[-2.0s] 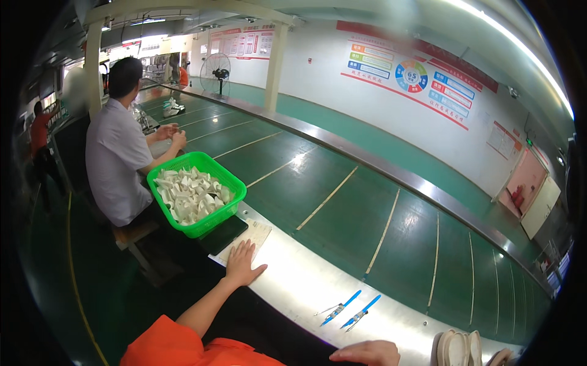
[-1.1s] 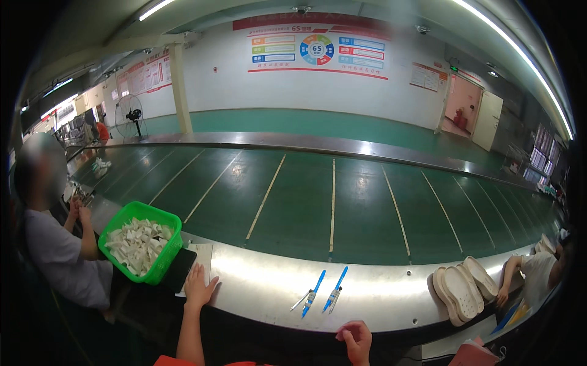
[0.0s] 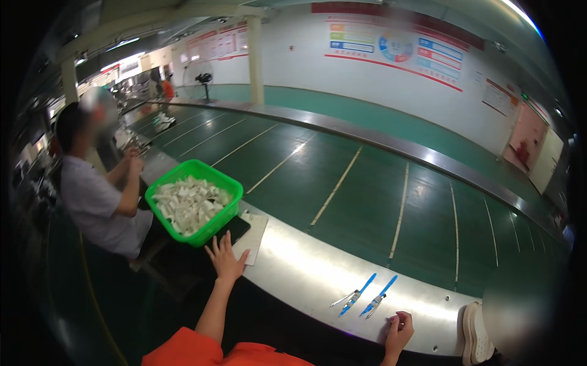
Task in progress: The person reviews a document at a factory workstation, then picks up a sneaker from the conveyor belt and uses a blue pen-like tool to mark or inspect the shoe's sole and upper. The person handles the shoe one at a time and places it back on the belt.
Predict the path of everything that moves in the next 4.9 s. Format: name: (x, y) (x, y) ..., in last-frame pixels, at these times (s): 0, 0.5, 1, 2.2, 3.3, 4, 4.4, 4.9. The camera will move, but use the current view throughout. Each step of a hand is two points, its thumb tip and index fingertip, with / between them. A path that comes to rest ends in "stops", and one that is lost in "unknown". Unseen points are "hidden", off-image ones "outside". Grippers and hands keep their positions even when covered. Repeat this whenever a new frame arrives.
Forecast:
left hand: (248, 252)/(227, 231) (241, 249)/(216, 231) (241, 248)/(214, 234) (245, 241)/(225, 229) (319, 222)/(313, 215) (319, 223)/(314, 217) (318, 223)/(314, 220) (320, 224)/(316, 226)
right hand: (398, 317)/(397, 315) (399, 316)/(397, 314) (397, 316)/(396, 315) (396, 317)/(395, 315) (287, 276)/(295, 261) (281, 292)/(300, 273) (272, 309)/(289, 289) (277, 303)/(293, 284)

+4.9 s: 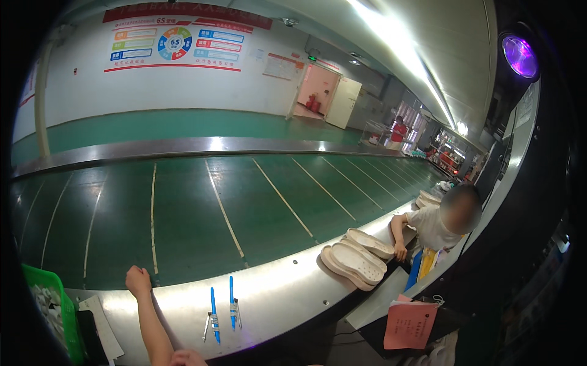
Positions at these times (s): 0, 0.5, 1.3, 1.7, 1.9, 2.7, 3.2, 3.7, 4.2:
left hand: (142, 269)/(140, 274) (142, 269)/(140, 274) (153, 266)/(152, 271) stops
right hand: outside/(164, 350) (164, 348)/(161, 329) (182, 351)/(168, 327) outside outside outside stops

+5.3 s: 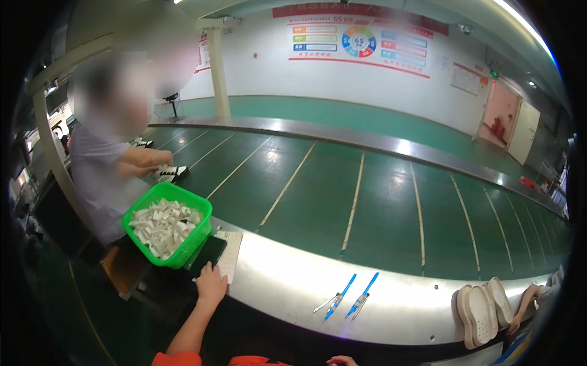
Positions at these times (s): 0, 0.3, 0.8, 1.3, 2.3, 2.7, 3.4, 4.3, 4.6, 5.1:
printed paper card: (228, 255) (230, 255) (214, 235) (333, 310) (334, 334) (320, 341) (320, 343) (318, 343) (322, 339) (328, 340)
left hand: (225, 277)/(217, 266) (231, 272)/(220, 270) (190, 251)/(190, 251) (287, 312)/(296, 316) (285, 328)/(290, 330) (273, 319)/(282, 327) (268, 315)/(283, 326) (272, 315)/(284, 326) (271, 320)/(289, 319) (293, 364)/(317, 326)
right hand: (332, 362)/(333, 357) (334, 351)/(334, 346) (328, 361)/(326, 358) (329, 348)/(330, 343) (355, 351)/(364, 339) (376, 355)/(372, 349) (374, 354)/(370, 351) (365, 350)/(362, 348) (369, 351)/(368, 348) (360, 354)/(360, 350)

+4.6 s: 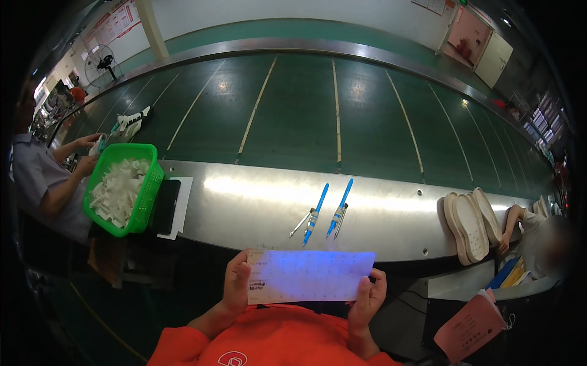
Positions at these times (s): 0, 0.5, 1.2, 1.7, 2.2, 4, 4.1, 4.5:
printed paper card: (309, 276) (317, 275) (317, 273) (306, 276) (297, 269) (191, 208) stops
left hand: (244, 266)/(267, 257) (284, 315)/(301, 257) (285, 290)/(300, 254) (258, 271)/(298, 276) (244, 249)/(255, 257) (241, 222)/(217, 201) (240, 219)/(217, 199) (258, 194)/(242, 178)
right hand: (366, 277)/(363, 273) (357, 282)/(355, 276) (358, 281)/(353, 273) (359, 275)/(353, 271) (354, 271)/(348, 267) (406, 251)/(405, 251) (404, 246)/(402, 246) (371, 222)/(369, 221)

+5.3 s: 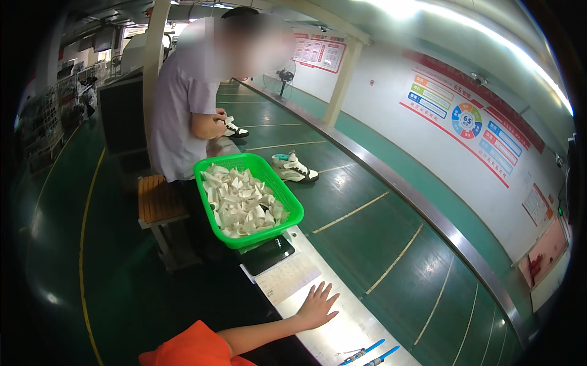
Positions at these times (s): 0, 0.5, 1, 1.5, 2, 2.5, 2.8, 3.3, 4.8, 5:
printed paper card: (288, 278) (288, 278) (288, 278) (288, 278) (288, 278) (288, 278) (288, 278) (288, 278) (300, 329) (295, 341)
metal compass with blue pen: (361, 353) (361, 353) (361, 353) (361, 353) (361, 353) (361, 353) (361, 353) (361, 353) outside outside
left hand: (336, 311)/(337, 292) (337, 311)/(338, 294) (337, 312)/(338, 295) (337, 312)/(338, 295) (339, 314)/(339, 297) (340, 319)/(341, 301) (340, 320)/(341, 302) (338, 310)/(338, 295) (287, 334)/(287, 349) (285, 344)/(289, 343)
right hand: outside outside outside outside outside outside outside outside (351, 361)/(351, 359) outside/(345, 364)

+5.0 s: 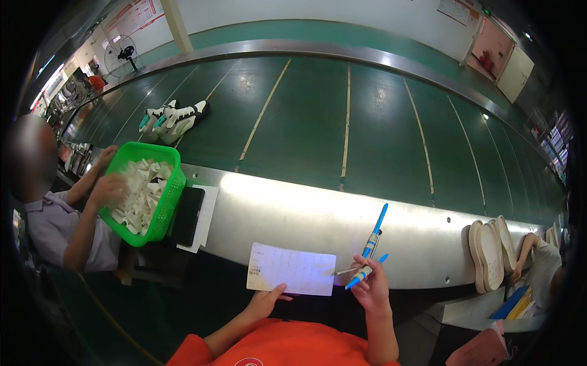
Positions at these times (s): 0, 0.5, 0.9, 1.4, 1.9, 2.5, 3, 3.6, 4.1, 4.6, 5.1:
printed paper card: (291, 271) (327, 288) (326, 297) (323, 305) (323, 304) (328, 300) (331, 298) (333, 298) stops
metal compass with blue pen: (365, 272) (378, 326) (401, 328) (383, 343) (376, 339) (378, 336) (378, 335) (375, 335) (377, 332) (384, 324) (380, 325)
left hand: (283, 283)/(289, 277) (315, 312)/(327, 305) (315, 321)/(330, 325) (313, 327)/(326, 324) (311, 328)/(322, 326) (315, 323)/(329, 326) (318, 320)/(332, 324) (334, 324)/(340, 316) stops
right hand: (370, 259)/(357, 261) (408, 330)/(370, 313) (392, 338)/(403, 316) (361, 348)/(389, 332) (355, 344)/(377, 333) (358, 336)/(378, 329) (357, 333)/(375, 329) (354, 330)/(370, 331) (359, 326)/(370, 327) stops

